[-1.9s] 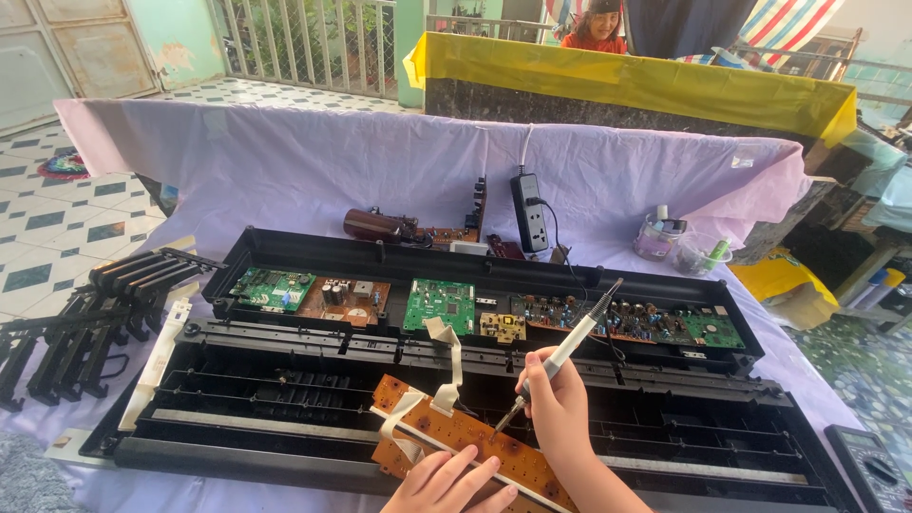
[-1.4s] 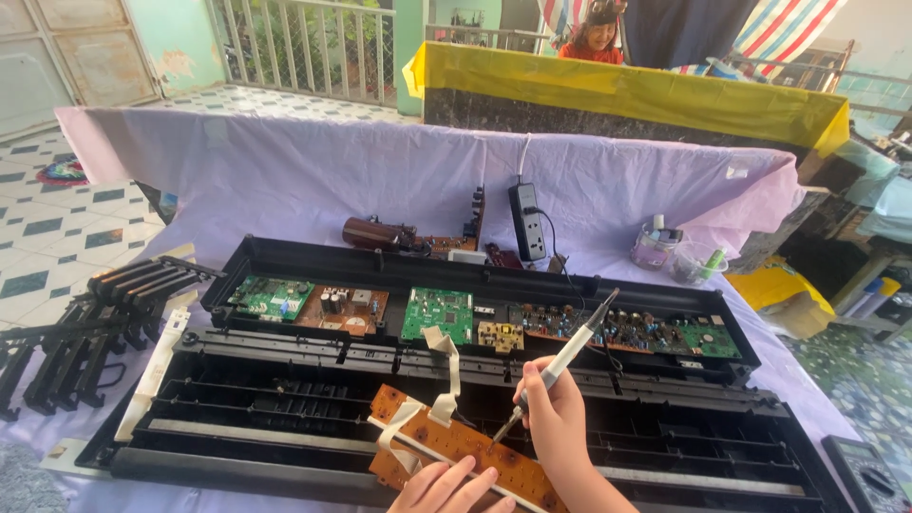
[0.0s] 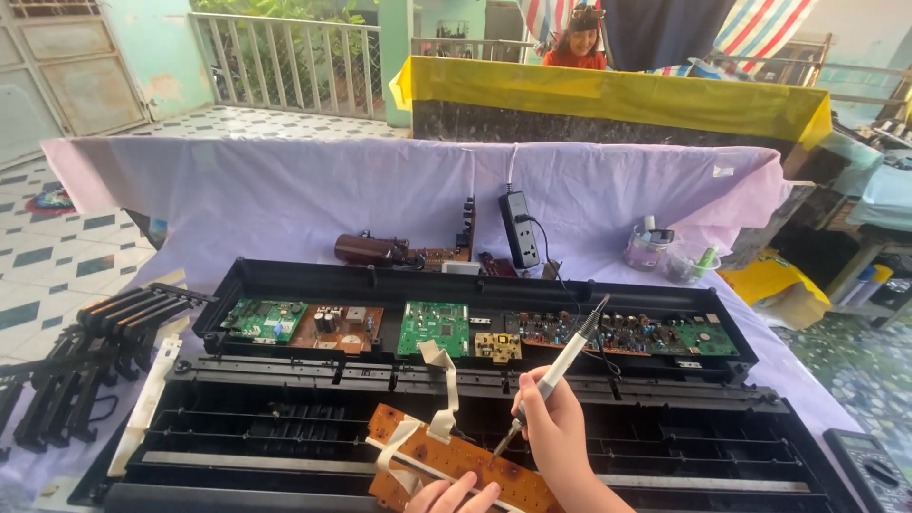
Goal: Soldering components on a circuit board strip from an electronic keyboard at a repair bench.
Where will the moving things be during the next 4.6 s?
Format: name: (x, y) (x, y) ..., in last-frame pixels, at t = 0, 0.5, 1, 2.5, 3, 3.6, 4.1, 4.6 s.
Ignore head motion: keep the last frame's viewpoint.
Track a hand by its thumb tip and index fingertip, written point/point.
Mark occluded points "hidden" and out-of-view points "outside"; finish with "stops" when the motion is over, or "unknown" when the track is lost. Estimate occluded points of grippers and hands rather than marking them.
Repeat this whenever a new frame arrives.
white and grey soldering iron: (553, 376) (553, 376) (555, 376) (583, 365) (568, 370) stops
right hand: (525, 377)/(520, 394) (524, 377)/(520, 394) (525, 378)/(519, 393) (551, 375)/(542, 385) (540, 384)/(530, 389) (538, 384)/(527, 390) (537, 380)/(523, 385) (538, 378)/(530, 389)

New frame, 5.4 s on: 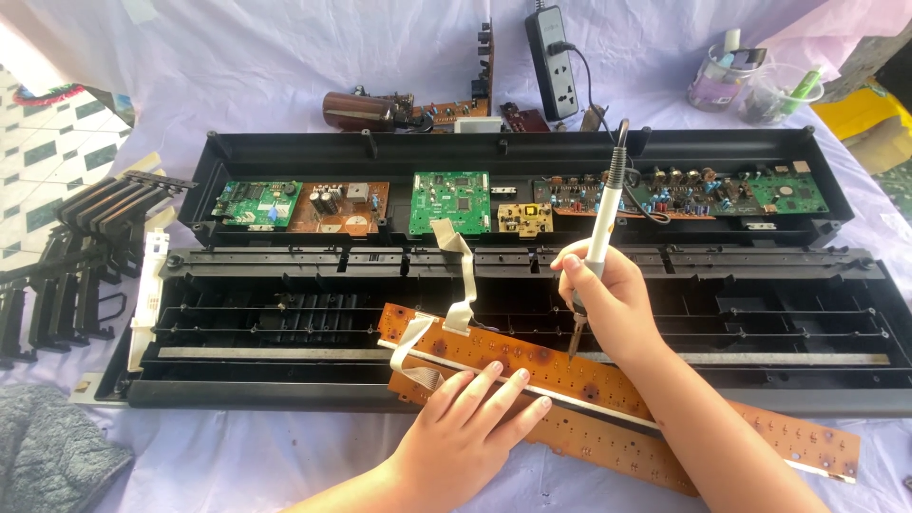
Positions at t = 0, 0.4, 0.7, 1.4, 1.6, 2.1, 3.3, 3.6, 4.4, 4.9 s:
white and grey soldering iron: (600, 244) (599, 245) (600, 244) (607, 243) (603, 243) (602, 242) (681, 278) (681, 282) (687, 278) (690, 274)
left hand: (525, 417)/(544, 403) (523, 416)/(544, 403) (520, 417)/(544, 404) (517, 418)/(543, 403) (520, 418)/(543, 404) (517, 418)/(542, 404) (495, 432)/(547, 409) (491, 431)/(548, 408) (482, 422)/(538, 395) (493, 423)/(538, 393)
right hand: (566, 259)/(556, 274) (565, 260)/(556, 274) (566, 260)/(556, 273) (577, 253)/(561, 263) (575, 260)/(559, 267) (573, 262)/(559, 271) (654, 279)/(623, 284) (656, 279)/(628, 281) (670, 268)/(642, 278) (665, 270)/(637, 281)

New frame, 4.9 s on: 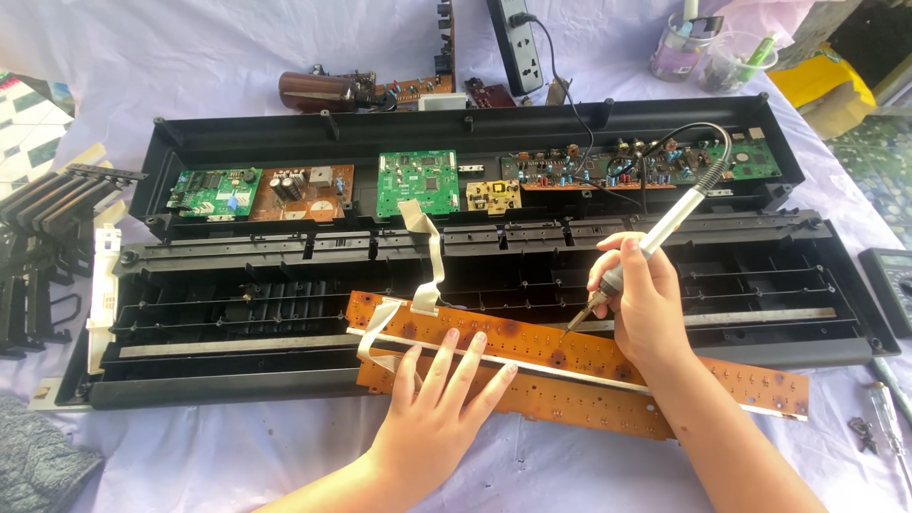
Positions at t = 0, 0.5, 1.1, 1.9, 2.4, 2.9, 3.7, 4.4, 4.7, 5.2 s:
white and grey soldering iron: (651, 241) (650, 242) (647, 242) (647, 245) (650, 242) (645, 246) (648, 242) (661, 246) (680, 256) (685, 250)
left hand: (469, 398)/(510, 366) (477, 394)/(509, 366) (491, 400)/(494, 354) (498, 414)/(494, 350) (496, 413)/(488, 349) (497, 411)/(488, 349) (496, 407)/(489, 350) (493, 401)/(496, 355) stops
right hand: (628, 239)/(602, 251) (625, 239)/(603, 256) (624, 241)/(600, 256) (628, 238)/(606, 248) (628, 238)/(602, 247) (629, 239)/(601, 248) (631, 234)/(601, 247) (643, 246)/(613, 248) (662, 255)/(632, 256) (669, 250)/(645, 249)

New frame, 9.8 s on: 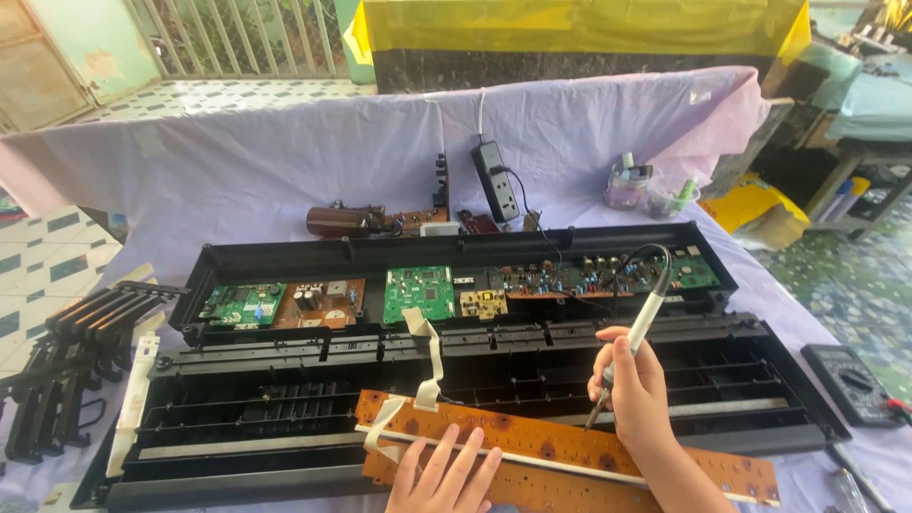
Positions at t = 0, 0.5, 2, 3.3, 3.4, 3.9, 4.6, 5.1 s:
white and grey soldering iron: (633, 341) (637, 336) (678, 356) (670, 355) (672, 353) (671, 353) (666, 357) (665, 357)
left hand: (495, 492)/(497, 449) (498, 463)/(496, 449) (495, 481)/(501, 447) (491, 474)/(509, 460) (486, 476)/(508, 459) (495, 496)/(505, 456) outside/(507, 457) (520, 508)/(510, 451)
right hand: (621, 338)/(598, 340) (625, 334)/(602, 336) (662, 349)/(641, 348) (652, 349)/(635, 351) stops

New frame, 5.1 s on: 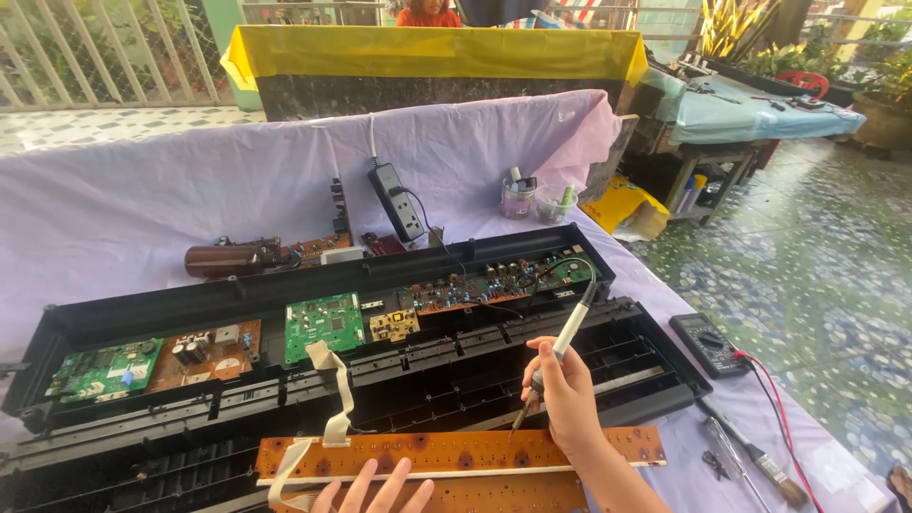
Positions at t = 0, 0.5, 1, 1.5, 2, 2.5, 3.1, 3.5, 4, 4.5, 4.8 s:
white and grey soldering iron: (557, 351) (559, 349) (559, 349) (562, 347) (561, 349) (574, 347) (576, 345) (575, 351) (589, 342) stops
left hand: outside/(430, 472) outside/(432, 472) (442, 511)/(432, 469) (442, 507)/(432, 468) outside/(431, 474) (404, 512)/(427, 476) (410, 508)/(423, 468) (414, 508)/(421, 469) (409, 512)/(424, 467) stops
right hand: (544, 344)/(527, 348) (545, 344)/(528, 349) (547, 342)/(529, 347) (548, 341)/(531, 346) (550, 341)/(532, 347) (564, 340)/(546, 344) (565, 340)/(548, 338) (566, 350)/(548, 344) (592, 338)/(565, 337) stops

